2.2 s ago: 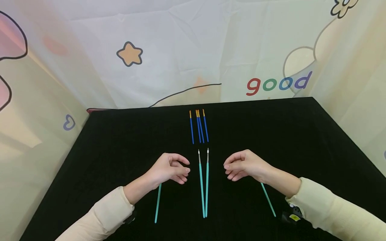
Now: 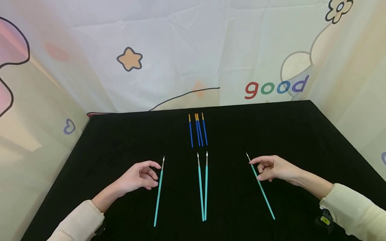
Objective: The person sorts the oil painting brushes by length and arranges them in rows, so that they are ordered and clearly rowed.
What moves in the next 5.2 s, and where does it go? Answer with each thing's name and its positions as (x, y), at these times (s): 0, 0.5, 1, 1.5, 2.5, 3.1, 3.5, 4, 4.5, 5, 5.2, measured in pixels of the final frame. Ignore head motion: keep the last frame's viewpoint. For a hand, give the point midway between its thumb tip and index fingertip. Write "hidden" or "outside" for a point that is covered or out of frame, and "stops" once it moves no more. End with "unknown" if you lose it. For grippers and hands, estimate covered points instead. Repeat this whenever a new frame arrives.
long turquoise paintbrush: (261, 186) (261, 186) (261, 186) (261, 186) (261, 186) (264, 183) (263, 182) (263, 181) (265, 181) stops
left hand: (163, 171) (166, 172) (165, 171) (168, 173) stops

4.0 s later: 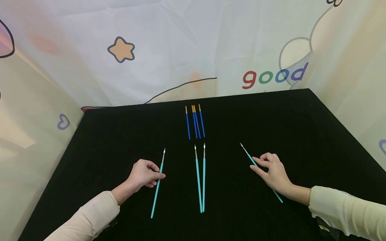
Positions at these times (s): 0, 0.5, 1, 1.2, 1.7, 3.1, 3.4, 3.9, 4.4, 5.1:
long turquoise paintbrush: (158, 183) (158, 183) (158, 181) (156, 180) (156, 180) (168, 174) (172, 173) (179, 175) (183, 175) (187, 177)
long turquoise paintbrush: (261, 173) (263, 173) (263, 171) (264, 170) (264, 162) (236, 165) (232, 165) (227, 166) (221, 169) (216, 172)
left hand: (167, 170) (166, 172) (165, 170) (164, 169) (164, 170) (174, 163) (178, 163) (184, 163) (188, 163) (191, 165)
right hand: (251, 160) (252, 159) (251, 158) (252, 156) (254, 150) (233, 152) (229, 153) (224, 153) (219, 155) (214, 159)

